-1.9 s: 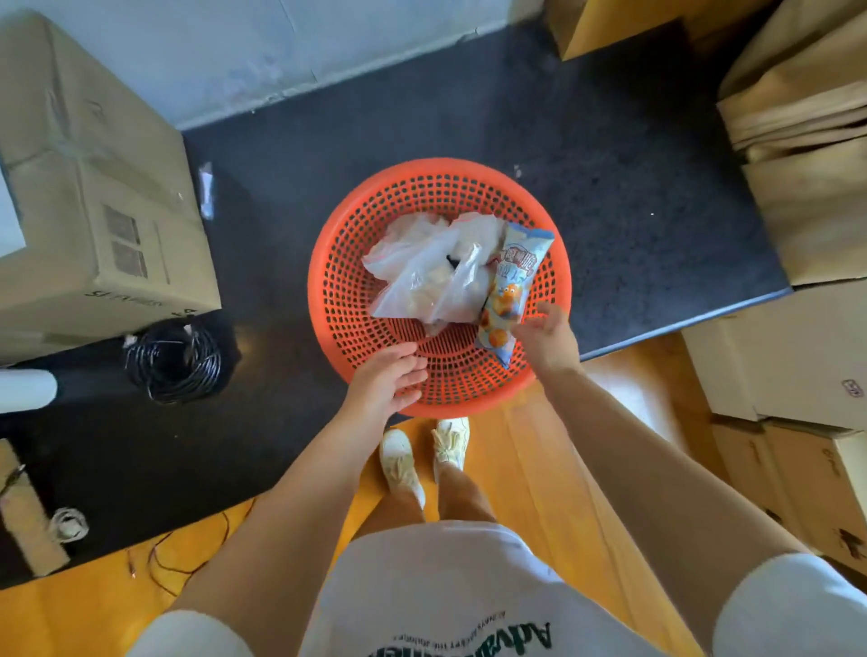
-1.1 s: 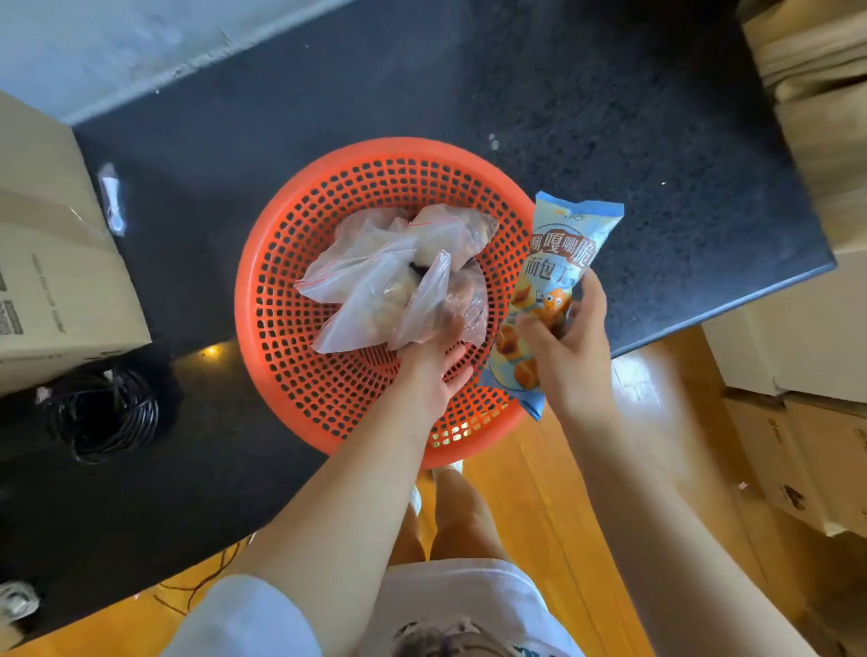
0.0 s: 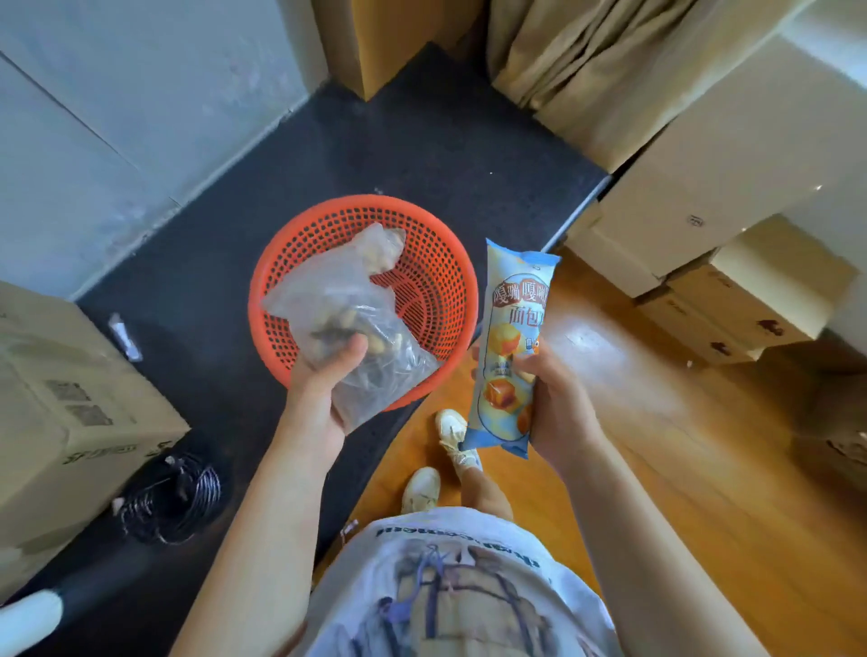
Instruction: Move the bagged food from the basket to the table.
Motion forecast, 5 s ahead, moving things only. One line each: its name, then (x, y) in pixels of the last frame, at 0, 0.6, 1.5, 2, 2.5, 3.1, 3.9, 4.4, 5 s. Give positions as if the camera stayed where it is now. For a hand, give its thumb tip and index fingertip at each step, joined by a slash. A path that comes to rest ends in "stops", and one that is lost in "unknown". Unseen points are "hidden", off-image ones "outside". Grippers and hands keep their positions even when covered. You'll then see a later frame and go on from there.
blue snack packet: (511, 347) outside outside outside hidden hidden hidden outside outside
clear bag of dark mixed nuts: (355, 341) (676, 629) outside outside outside hidden hidden outside outside
left hand: (374, 346)/(376, 333) outside/(695, 617) outside outside outside unknown
right hand: (510, 365)/(484, 338) outside outside outside outside unknown

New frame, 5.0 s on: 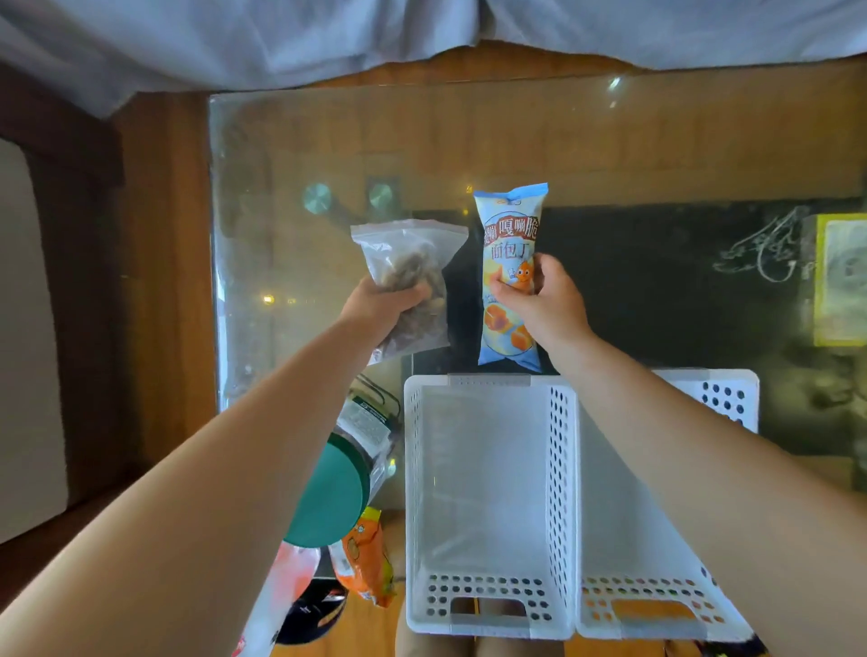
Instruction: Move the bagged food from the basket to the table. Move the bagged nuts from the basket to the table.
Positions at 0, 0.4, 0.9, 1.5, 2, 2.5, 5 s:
left hand: (429, 285)/(413, 285) (415, 296)/(381, 294) (435, 411)/(441, 383) outside outside outside outside
right hand: (489, 277)/(511, 264) (506, 294)/(525, 260) (578, 435)/(569, 396) outside outside outside outside

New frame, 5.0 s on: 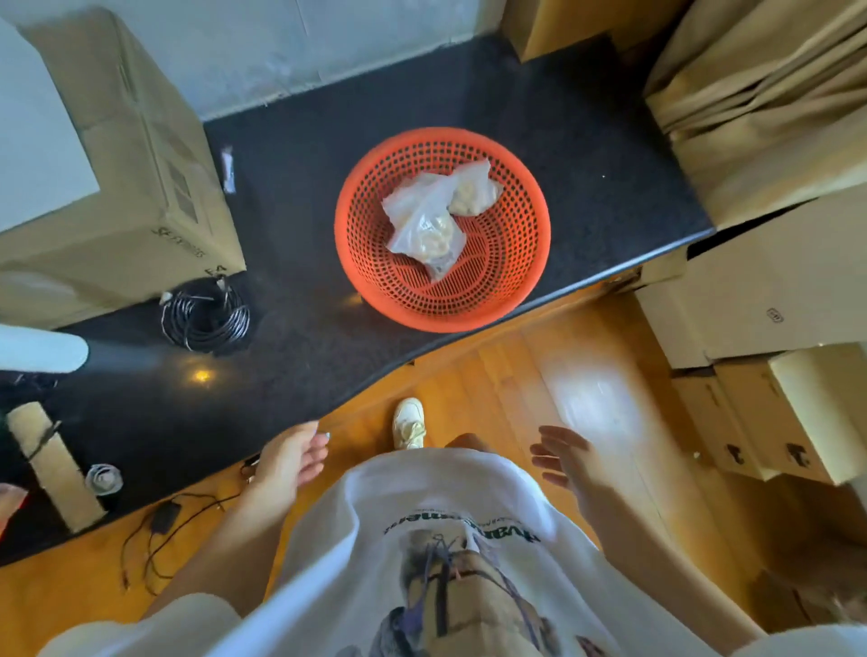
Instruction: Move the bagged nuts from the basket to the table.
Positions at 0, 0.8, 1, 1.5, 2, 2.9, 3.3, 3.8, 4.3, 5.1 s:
clear zip bag of peanuts and seeds: (428, 234) (429, 229) (428, 231) (421, 213) (466, 205) outside outside outside hidden hidden
clear zip bag of peanuts and seeds: (473, 188) (470, 178) (469, 178) (499, 165) (627, 273) outside outside outside hidden hidden
left hand: (313, 431)/(321, 424) (457, 245)/(429, 243) (450, 242)/(428, 244) (440, 235)/(432, 227) (467, 236)/(470, 214) outside outside outside outside unknown
right hand: (542, 441)/(534, 432) (471, 223)/(477, 168) (468, 207)/(464, 171) (474, 203)/(487, 194) (588, 316)/(613, 290) outside outside outside outside unknown

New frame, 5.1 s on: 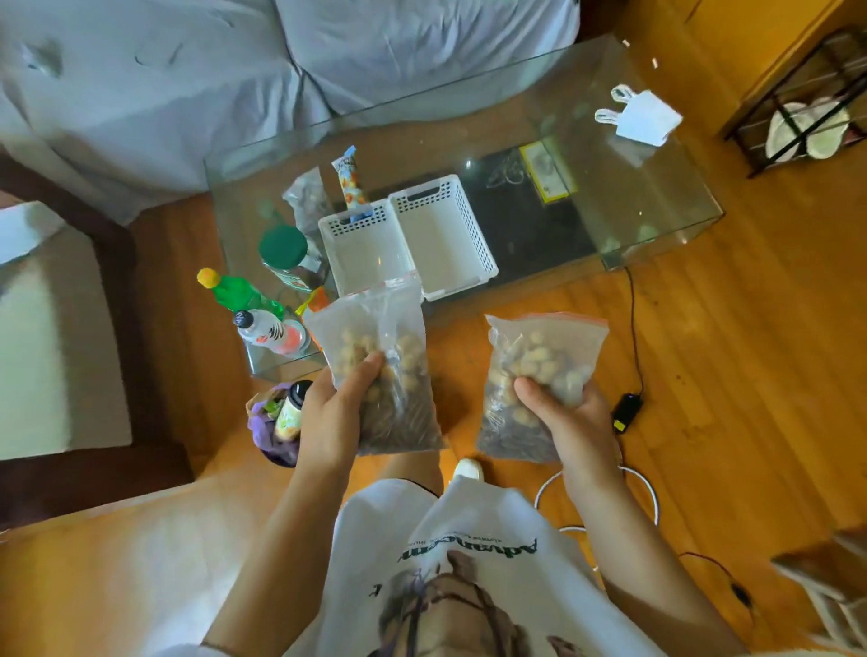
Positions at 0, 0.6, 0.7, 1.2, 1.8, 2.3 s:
clear zip bag of peanuts and seeds: (381, 370) (350, 116) (350, 95) (382, 117) (398, 174) (398, 173)
clear zip bag of peanuts and seeds: (538, 385) (465, 124) (458, 98) (445, 107) (442, 158) (440, 159)
left hand: (372, 353)/(382, 361) (343, 106)/(348, 113) (350, 87)/(353, 98) (389, 119)/(384, 119) (407, 169)/(395, 180) (403, 171)/(378, 181)
right hand: (514, 386)/(529, 363) (449, 108)/(466, 115) (444, 85)/(459, 89) (435, 104)/(441, 100) (434, 155)/(442, 156) (439, 157)/(446, 150)

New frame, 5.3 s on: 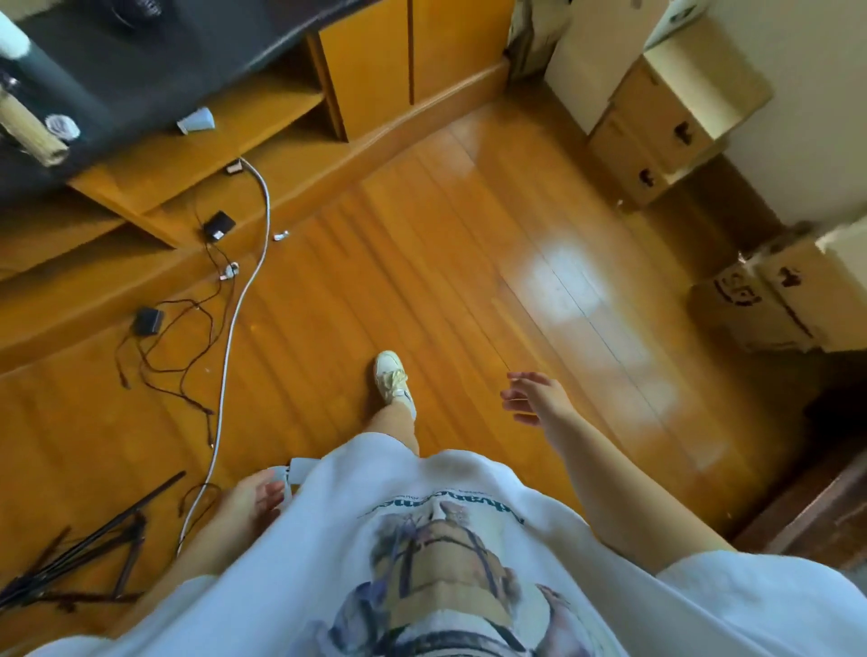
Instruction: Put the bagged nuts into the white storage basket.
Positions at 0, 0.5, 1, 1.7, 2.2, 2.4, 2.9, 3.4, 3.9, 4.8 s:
clear zip bag of peanuts and seeds: hidden hidden hidden hidden outside outside outside outside outside (624, 5)
left hand: (276, 472)/(281, 477) (313, 222)/(322, 222) (301, 109)/(311, 120) outside outside outside outside outside outside outside
right hand: (512, 378)/(506, 377) (510, 315)/(508, 317) (497, 130)/(492, 138) outside outside outside outside outside outside outside/(613, 24)

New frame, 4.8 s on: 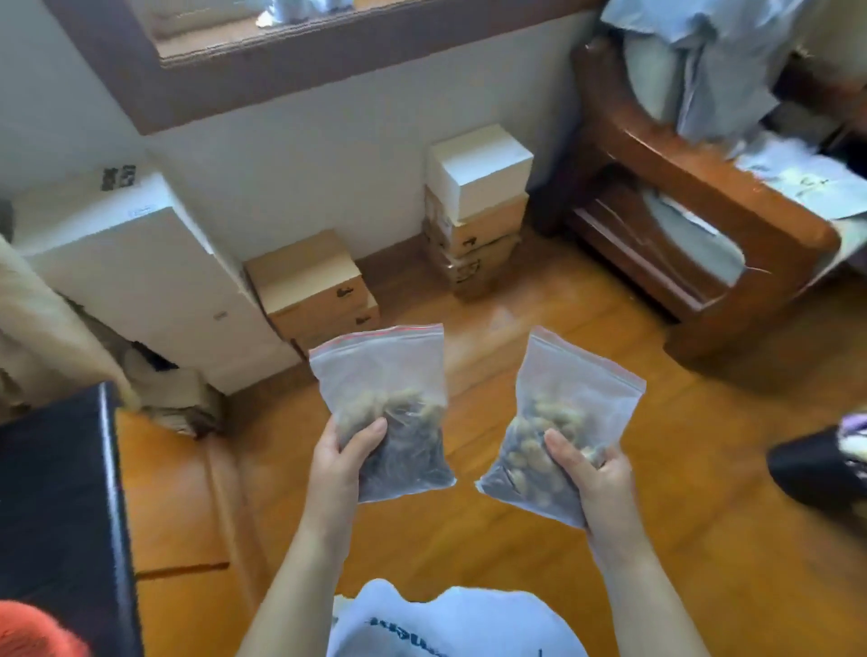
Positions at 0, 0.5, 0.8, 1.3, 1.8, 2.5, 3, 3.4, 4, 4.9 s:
clear zip bag of seeds with a few peanuts: (387, 413) (780, 474) outside outside outside outside outside outside outside outside
clear zip bag of peanuts and seeds: (561, 429) outside outside outside outside outside outside outside outside outside
left hand: (394, 430)/(388, 406) (765, 483)/(749, 464) outside outside outside outside outside outside outside outside
right hand: (543, 442)/(536, 428) outside outside outside outside outside outside outside outside outside

